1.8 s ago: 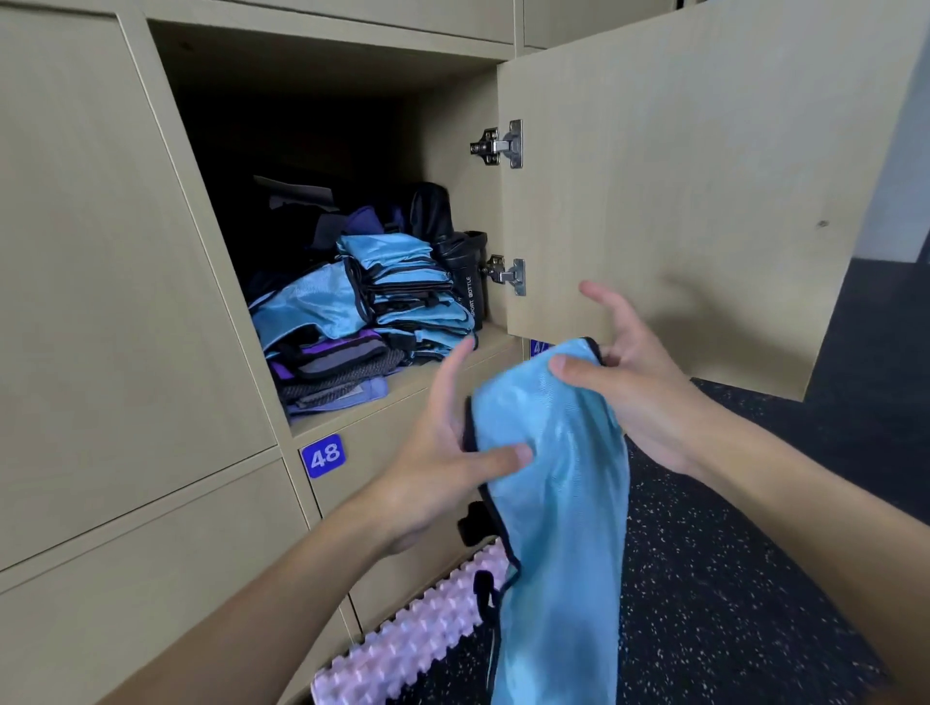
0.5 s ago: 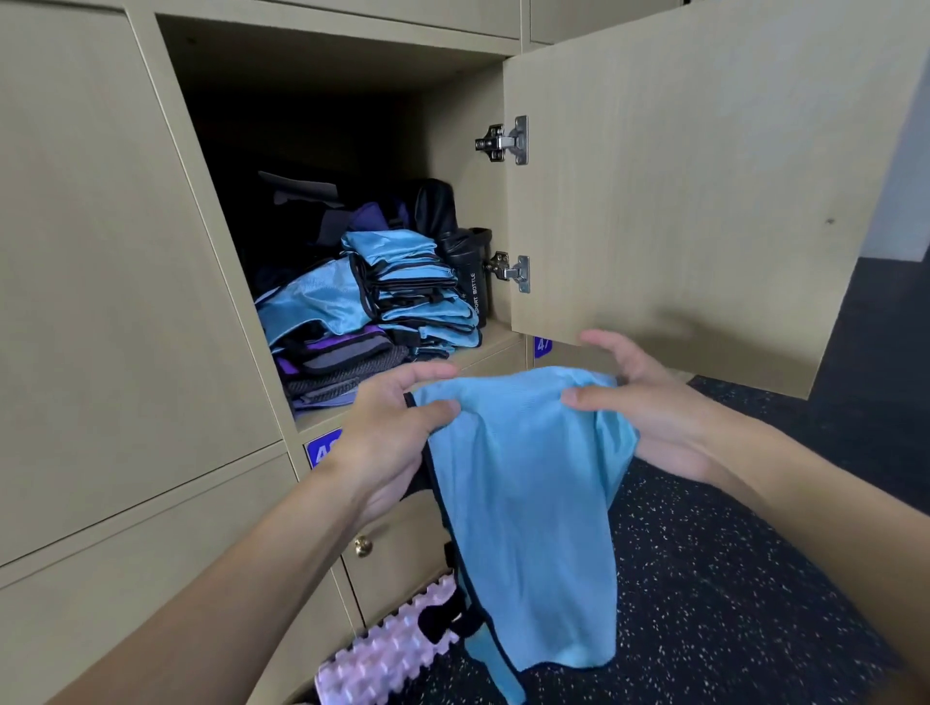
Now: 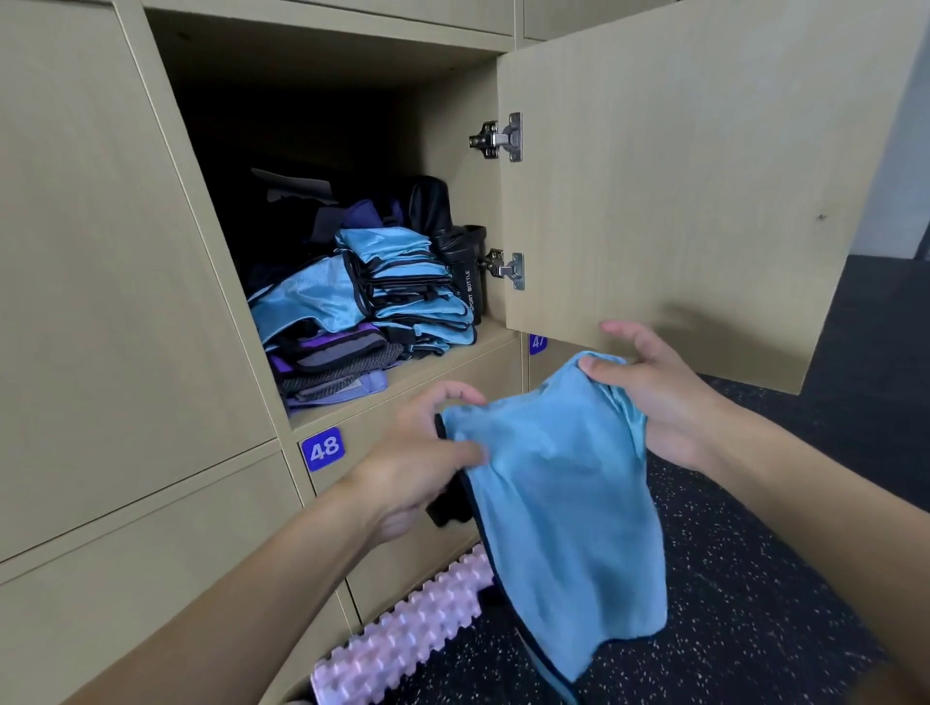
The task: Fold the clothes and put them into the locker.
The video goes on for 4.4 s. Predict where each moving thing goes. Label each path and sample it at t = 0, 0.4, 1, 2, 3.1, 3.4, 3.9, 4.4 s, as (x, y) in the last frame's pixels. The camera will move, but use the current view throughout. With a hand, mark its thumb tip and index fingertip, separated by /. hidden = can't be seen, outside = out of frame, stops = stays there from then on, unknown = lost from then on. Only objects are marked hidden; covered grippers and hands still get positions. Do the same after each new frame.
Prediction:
light blue garment with black trim: (564, 509) (504, 524) (477, 488) (501, 475) (517, 473) (538, 494) (517, 494) (511, 474)
left hand: (485, 461)/(489, 406) (480, 463)/(482, 404) (444, 384)/(443, 371) (439, 372)/(404, 339) (468, 417)/(476, 406) (499, 442)/(490, 429) (440, 464)/(414, 470) (470, 402)/(481, 418)
right hand: (577, 360)/(591, 324) (568, 385)/(571, 340) (545, 386)/(548, 344) (555, 360)/(549, 378) (551, 394)/(550, 341) (540, 406)/(537, 377) (538, 428)/(556, 430) (491, 419)/(513, 409)

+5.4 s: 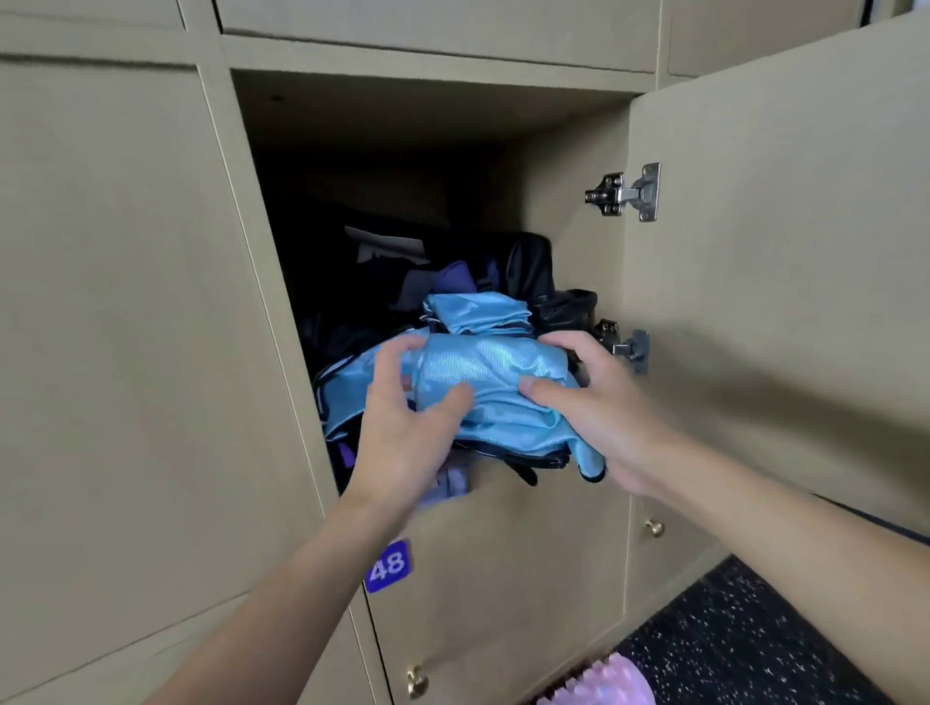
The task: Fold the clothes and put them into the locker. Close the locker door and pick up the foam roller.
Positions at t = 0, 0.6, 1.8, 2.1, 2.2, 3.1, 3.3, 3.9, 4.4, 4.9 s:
light blue garment with black trim: (494, 392) (393, 348) (417, 344) (402, 358) (402, 358) (402, 358) (402, 358) hidden hidden hidden
wooden locker door number 33: (814, 283) (814, 283) (814, 283) (814, 283) (814, 283) outside outside (531, 324) (498, 316) (500, 305)
left hand: (470, 380)/(432, 334) (393, 362)/(354, 332) (427, 351)/(389, 325) (615, 336)/(579, 309) (713, 337)/(671, 298) outside outside (383, 331)/(372, 180) (292, 314)/(286, 194) (295, 312)/(291, 197)
right hand: (516, 378)/(530, 335) (401, 345)/(391, 302) (458, 357)/(446, 311) (652, 385)/(644, 336) (766, 388)/(757, 345) outside outside (433, 399)/(442, 421) (335, 355)/(358, 373) (324, 342)/(349, 358)

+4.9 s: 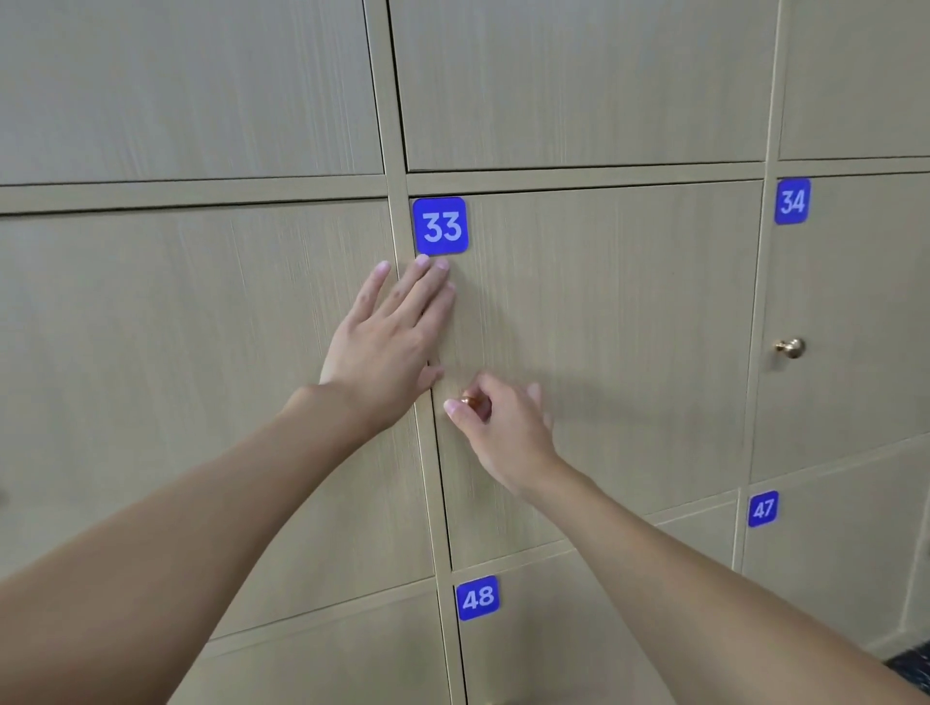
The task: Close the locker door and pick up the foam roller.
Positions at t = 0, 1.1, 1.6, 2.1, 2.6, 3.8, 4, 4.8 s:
wooden locker door number 33: (596, 363) (546, 470) (546, 470) (546, 470) (546, 470) hidden hidden hidden
left hand: (428, 367)/(436, 280) outside outside outside outside unknown
right hand: (449, 393)/(467, 407) outside outside outside outside unknown

